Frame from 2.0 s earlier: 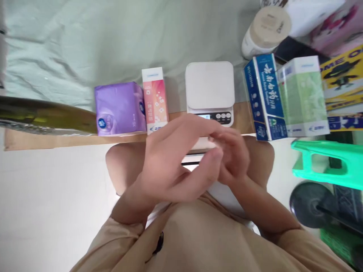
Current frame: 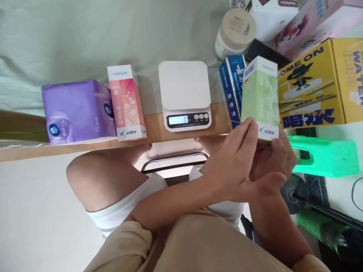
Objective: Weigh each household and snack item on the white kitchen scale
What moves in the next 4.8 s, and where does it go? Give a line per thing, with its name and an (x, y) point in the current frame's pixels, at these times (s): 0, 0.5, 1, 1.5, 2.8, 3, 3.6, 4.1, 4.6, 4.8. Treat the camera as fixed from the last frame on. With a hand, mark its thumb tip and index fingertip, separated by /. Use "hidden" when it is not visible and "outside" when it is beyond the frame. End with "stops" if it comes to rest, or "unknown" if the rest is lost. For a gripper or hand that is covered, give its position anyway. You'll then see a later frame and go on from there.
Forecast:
green toothpaste box: (261, 98) (181, 67) (184, 70) (184, 70) (186, 73) (170, 83) (141, 94) (146, 101) stops
left hand: (296, 194)/(259, 121) (163, 141)/(186, 88) (157, 138)/(171, 101) (173, 167)/(175, 128) (191, 138)/(187, 95) (179, 156)/(171, 105) (151, 168)/(136, 118) (162, 153)/(146, 122) (146, 150)/(148, 160) (146, 147)/(149, 157)
right hand: (270, 139)/(263, 120) (201, 109)/(197, 91) (212, 111)/(207, 98) unknown

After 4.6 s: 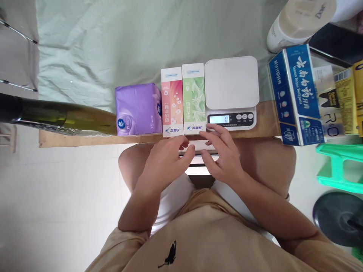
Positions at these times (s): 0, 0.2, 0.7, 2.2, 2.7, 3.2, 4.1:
blue toothpaste box: (297, 94) (297, 94) (297, 94) (353, 70) (246, 53) (240, 59) (270, 70)
left hand: (191, 145)/(190, 154) (192, 141)/(191, 151) (204, 148)/(205, 155) (359, 205)/(331, 122) (269, 149)/(241, 90) (238, 139)/(225, 94) (212, 133)/(226, 142)
right hand: (202, 149)/(197, 133) (200, 148)/(196, 128) (213, 148)/(208, 130) (319, 167)/(351, 134) (247, 139)/(268, 101) (250, 136)/(272, 101) (267, 137)/(276, 109)

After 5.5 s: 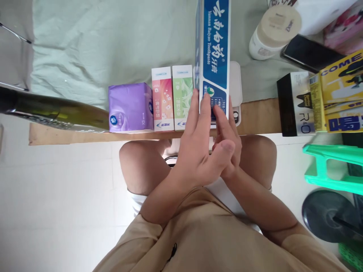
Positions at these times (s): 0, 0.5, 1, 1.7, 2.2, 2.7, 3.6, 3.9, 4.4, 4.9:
blue toothpaste box: (214, 54) (158, 85) (155, 80) stops
silver and black R&O toothpaste box: (297, 104) (297, 104) (297, 104) (297, 104) (295, 103) (252, 73) (222, 80) stops
left hand: (223, 145)/(212, 91) (157, 129)/(156, 106) (162, 156)/(165, 104) (332, 148)/(289, 120) (315, 156)/(289, 122) (268, 146)/(251, 101) (227, 157)/(240, 163) (224, 150)/(232, 162) (218, 139)/(226, 132) (240, 140)/(228, 100)

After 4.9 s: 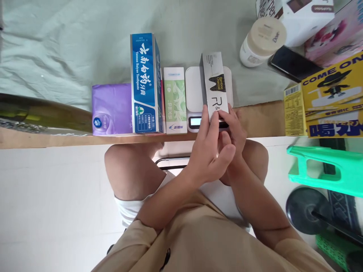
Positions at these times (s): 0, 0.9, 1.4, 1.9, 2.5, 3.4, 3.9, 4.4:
silver and black R&O toothpaste box: (215, 85) (170, 96) stops
yellow WATER box: (335, 100) (335, 100) (335, 100) (335, 100) (335, 100) outside (231, 61) (219, 63)
left hand: (231, 146)/(220, 106) (195, 160)/(192, 172) (181, 143)/(179, 155) (182, 140)/(179, 154) (269, 174)/(262, 177) outside/(362, 94) unknown
right hand: (220, 132)/(215, 113) (189, 142)/(184, 133) (190, 141)/(182, 136) (191, 141)/(182, 136) (316, 156)/(319, 148) outside (242, 129)/(256, 95) (245, 126)/(262, 98)

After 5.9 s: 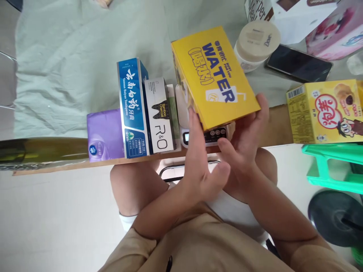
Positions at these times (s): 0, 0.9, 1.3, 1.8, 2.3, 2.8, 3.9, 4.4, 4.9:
yellow WATER box: (213, 79) hidden (56, 59) (69, 83) (88, 85) (84, 92) stops
yellow cream puff snack box: (326, 112) (326, 112) (326, 112) (326, 112) (326, 112) (326, 112) (329, 108) (261, 88) (201, 94)

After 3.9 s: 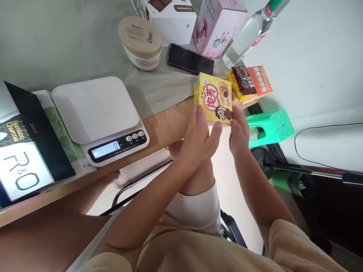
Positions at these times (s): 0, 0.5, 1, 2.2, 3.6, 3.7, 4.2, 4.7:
yellow cream puff snack box: (214, 98) (117, 89) (81, 104) (81, 104) hidden hidden outside outside
left hand: (218, 122)/(201, 106) (102, 228)/(93, 130) (142, 204)/(141, 173) (104, 194)/(112, 206) unknown

